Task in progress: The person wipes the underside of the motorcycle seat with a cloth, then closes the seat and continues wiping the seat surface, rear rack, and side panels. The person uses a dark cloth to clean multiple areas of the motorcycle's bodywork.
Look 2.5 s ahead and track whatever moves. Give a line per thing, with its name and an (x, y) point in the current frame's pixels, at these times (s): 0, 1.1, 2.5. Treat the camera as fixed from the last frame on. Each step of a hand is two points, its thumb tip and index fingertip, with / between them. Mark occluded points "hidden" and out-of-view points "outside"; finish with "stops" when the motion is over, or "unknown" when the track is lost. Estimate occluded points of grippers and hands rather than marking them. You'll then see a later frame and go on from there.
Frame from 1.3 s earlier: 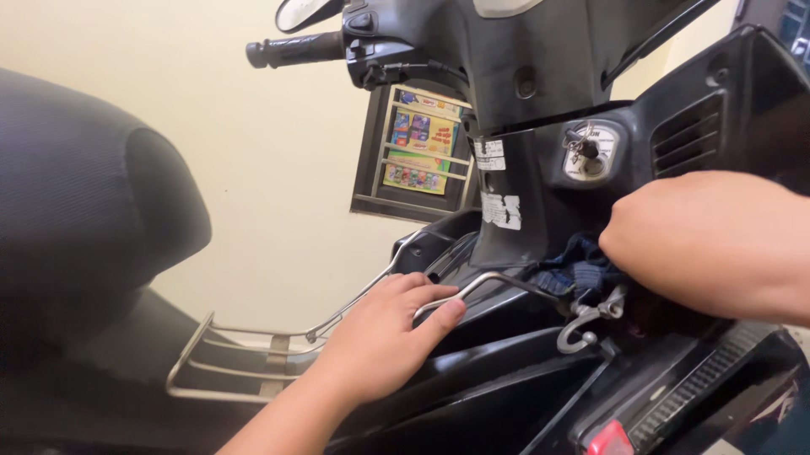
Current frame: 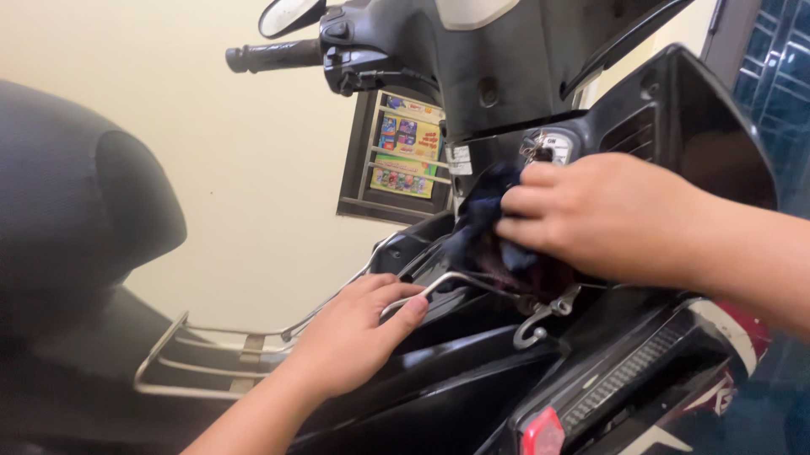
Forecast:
dark blue cloth: (502, 238) (542, 146) (656, 221)
right hand: (545, 232)/(505, 228) (567, 184)/(562, 149) (730, 252)/(694, 237)

